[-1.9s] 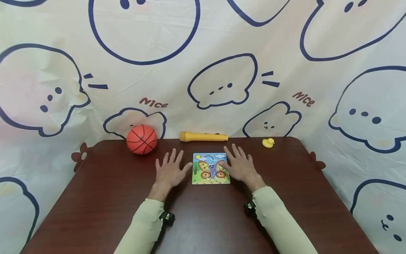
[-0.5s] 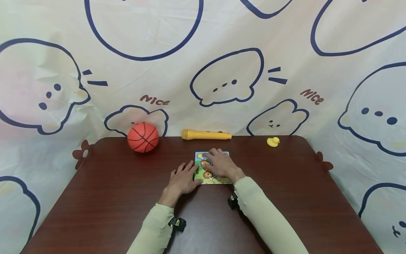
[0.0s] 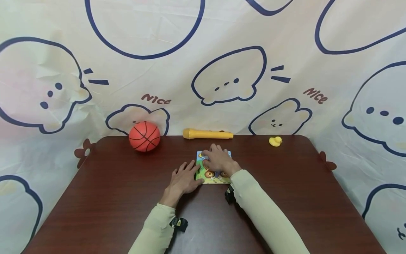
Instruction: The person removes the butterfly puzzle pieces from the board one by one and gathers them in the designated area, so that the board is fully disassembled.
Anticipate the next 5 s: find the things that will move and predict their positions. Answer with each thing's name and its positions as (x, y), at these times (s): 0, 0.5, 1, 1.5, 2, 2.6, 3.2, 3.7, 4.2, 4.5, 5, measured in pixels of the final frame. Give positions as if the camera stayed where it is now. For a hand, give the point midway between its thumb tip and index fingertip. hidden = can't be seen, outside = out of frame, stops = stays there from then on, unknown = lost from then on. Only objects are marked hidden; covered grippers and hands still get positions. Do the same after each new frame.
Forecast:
puzzle piece with yellow sun: (202, 156) (203, 156) (202, 156) (202, 155) (204, 154) (206, 153) (210, 161) (209, 173) (209, 186) (208, 191) (210, 193)
right hand: (197, 158) (197, 157) (196, 159) (197, 158) (199, 155) (202, 152) (206, 159) (205, 170) (205, 182) (204, 188) (205, 188)

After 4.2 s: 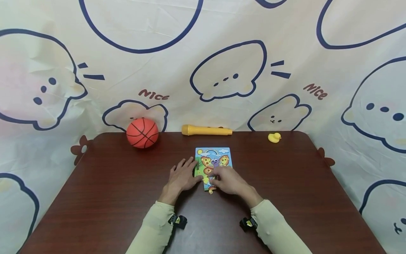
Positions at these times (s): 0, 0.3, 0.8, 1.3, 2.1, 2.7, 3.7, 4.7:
right hand: (204, 180) (203, 185) (204, 185) (206, 177) (207, 164) (205, 157) (205, 155) (206, 154)

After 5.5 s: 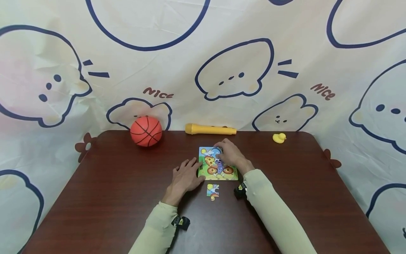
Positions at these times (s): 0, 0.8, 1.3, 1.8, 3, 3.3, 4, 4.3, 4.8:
blue puzzle piece with rainbow: (216, 151) (216, 151) (216, 151) (217, 151) (229, 174) (229, 187) (228, 191) stops
right hand: (211, 152) (212, 150) (212, 151) (213, 150) (225, 174) (227, 184) (224, 188) (226, 182) (228, 166)

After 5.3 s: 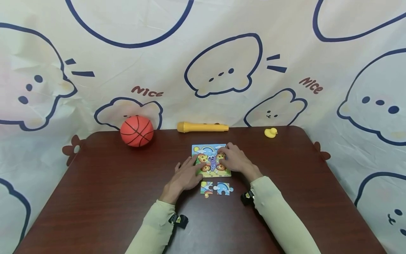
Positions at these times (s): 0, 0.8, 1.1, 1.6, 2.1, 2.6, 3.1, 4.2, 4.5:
puzzle piece with cloud and wing tip: (221, 148) (220, 149) (220, 149) (222, 148) (223, 149) (231, 154) (236, 169) (241, 188) (240, 188)
right hand: (215, 158) (212, 154) (212, 154) (215, 149) (219, 149) (227, 155) (232, 168) (235, 179) (227, 169)

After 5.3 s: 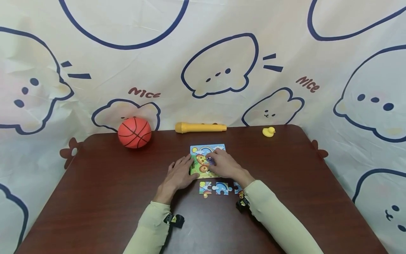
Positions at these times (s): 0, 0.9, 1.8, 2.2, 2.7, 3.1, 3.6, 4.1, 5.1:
green puzzle piece with yellow wing: (199, 160) (199, 160) (198, 159) (198, 159) (199, 158) (202, 159) (206, 168) (207, 182) (206, 205)
right hand: (202, 162) (196, 161) (197, 157) (197, 158) (199, 155) (202, 157) (204, 167) (205, 181) (203, 199)

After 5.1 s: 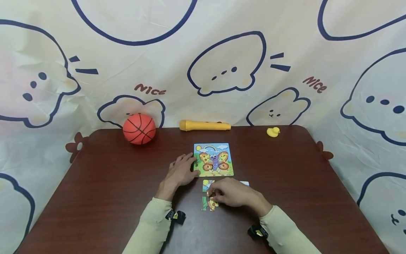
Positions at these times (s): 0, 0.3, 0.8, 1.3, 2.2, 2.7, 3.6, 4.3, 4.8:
puzzle piece with purple butterfly face: (214, 158) (214, 158) (214, 158) (214, 158) (215, 158) (215, 157) (215, 157) (221, 164) (222, 178)
right hand: (206, 197) (209, 189) (214, 174) (213, 167) (211, 159) (212, 158) (212, 158) (218, 167) (220, 177)

